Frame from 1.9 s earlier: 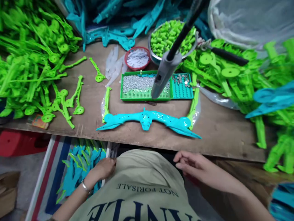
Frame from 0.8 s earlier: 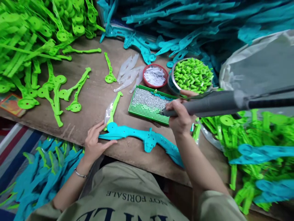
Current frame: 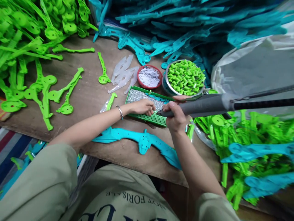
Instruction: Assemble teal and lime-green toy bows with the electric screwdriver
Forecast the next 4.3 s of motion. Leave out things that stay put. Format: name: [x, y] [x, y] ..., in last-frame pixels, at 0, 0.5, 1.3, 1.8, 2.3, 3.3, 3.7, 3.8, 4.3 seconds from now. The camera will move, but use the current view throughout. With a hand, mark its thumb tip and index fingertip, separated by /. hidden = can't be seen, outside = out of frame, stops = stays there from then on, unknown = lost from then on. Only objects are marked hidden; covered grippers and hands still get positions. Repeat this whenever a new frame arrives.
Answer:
grey electric screwdriver: [200, 107] [185, 102] [210, 122] [188, 134] [180, 128] [200, 109] [208, 165] [202, 163] hidden
left hand: [151, 109]/[155, 112] [127, 97]/[131, 94] [145, 155]/[141, 132] [147, 156]/[141, 132] [147, 154]/[140, 132] stops
right hand: [171, 101]/[171, 98] [161, 99]/[166, 97] [168, 117]/[169, 114] [153, 134]/[158, 128] [147, 137]/[148, 130] [164, 108]/[169, 105] [162, 158]/[166, 151] [159, 158]/[164, 152] unknown

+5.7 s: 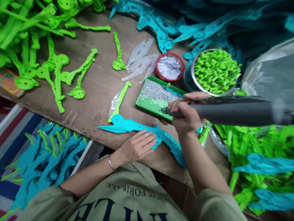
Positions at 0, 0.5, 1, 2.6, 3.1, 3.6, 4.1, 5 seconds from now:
grey electric screwdriver: [227, 111] [183, 130] [180, 126] hidden [199, 108] [224, 127] [204, 111] [204, 111]
teal and lime-green toy bow: [156, 134] [150, 133] [154, 135] [146, 129] [154, 135] [157, 136] [160, 136] [154, 143]
left hand: [154, 150]/[156, 141] [154, 150]/[154, 145] [154, 151]/[154, 145] [152, 149]/[154, 147] [152, 150]/[155, 143] [151, 146]/[159, 140] [169, 168]/[166, 158] [186, 171]/[176, 165]
right hand: [181, 103]/[186, 100] [147, 127]/[151, 121] [143, 129]/[145, 122] unknown

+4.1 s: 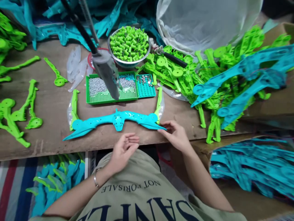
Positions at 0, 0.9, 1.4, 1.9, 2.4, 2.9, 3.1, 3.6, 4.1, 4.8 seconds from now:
teal and lime-green toy bow: [118, 120] [112, 128] [119, 130] [117, 131] [112, 138] [122, 134] [124, 132] [126, 130] [124, 125] [122, 126]
left hand: [135, 140]/[133, 134] [146, 134]/[144, 134] [131, 144]/[134, 144] [76, 151]/[90, 146] [78, 148]/[87, 140] [85, 142]/[94, 137] [89, 140]/[96, 136] [91, 137]/[96, 136] [90, 137]/[107, 143] [91, 142]/[95, 145]
right hand: [159, 127]/[161, 125] [158, 123]/[161, 129] [151, 118]/[152, 120] [100, 141]/[87, 137] [50, 136]/[60, 132] [59, 138]/[63, 137] [60, 139]/[66, 136] [67, 140]/[73, 136] [125, 102]/[123, 106] [127, 93]/[127, 93]

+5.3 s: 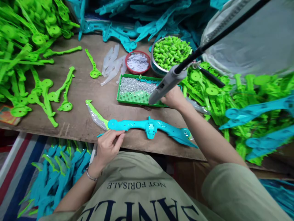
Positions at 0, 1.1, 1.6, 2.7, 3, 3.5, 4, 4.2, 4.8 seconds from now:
teal and lime-green toy bow: [151, 127] [151, 127] [151, 127] [139, 130] [139, 130] [140, 132] [135, 134] [135, 133] [132, 133]
left hand: [123, 135]/[125, 134] [131, 129]/[132, 120] [113, 134]/[119, 126] [113, 132]/[113, 120] [114, 128]/[112, 124] [115, 127]/[110, 123] [171, 141]/[172, 135] [170, 141]/[168, 143] [178, 149]/[175, 144]
right hand: [160, 95]/[158, 94] [172, 127]/[168, 127] [180, 142]/[180, 134] [173, 149]/[173, 151] [192, 150]/[198, 146] [180, 144]/[179, 134] [178, 146]/[176, 138] [178, 146]/[176, 138] [191, 156]/[200, 145]

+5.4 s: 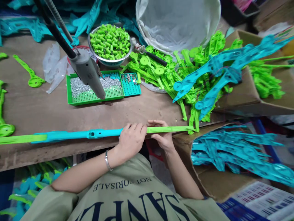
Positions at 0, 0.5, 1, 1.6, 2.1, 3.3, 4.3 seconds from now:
teal and lime-green toy bow: [93, 134] [92, 133] [91, 134] [113, 125] [125, 126] [119, 132] [120, 130]
left hand: [144, 131]/[143, 130] [155, 130]/[150, 132] [155, 131]/[150, 132] unknown
right hand: [151, 134]/[153, 124] [157, 129]/[159, 127] [169, 130]/[171, 129] [181, 113]/[188, 103] unknown

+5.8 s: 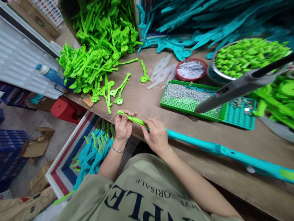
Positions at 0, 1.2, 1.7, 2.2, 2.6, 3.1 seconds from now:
teal and lime-green toy bow: [223, 150] [177, 127] [184, 130] [173, 130] [160, 128] [158, 141]
left hand: [126, 115]/[126, 114] [129, 106]/[124, 113] [128, 106]/[121, 112] [157, 124]/[148, 108] [152, 129]/[146, 124] [147, 147]/[142, 136]
right hand: [142, 124]/[141, 122] outside outside outside outside outside

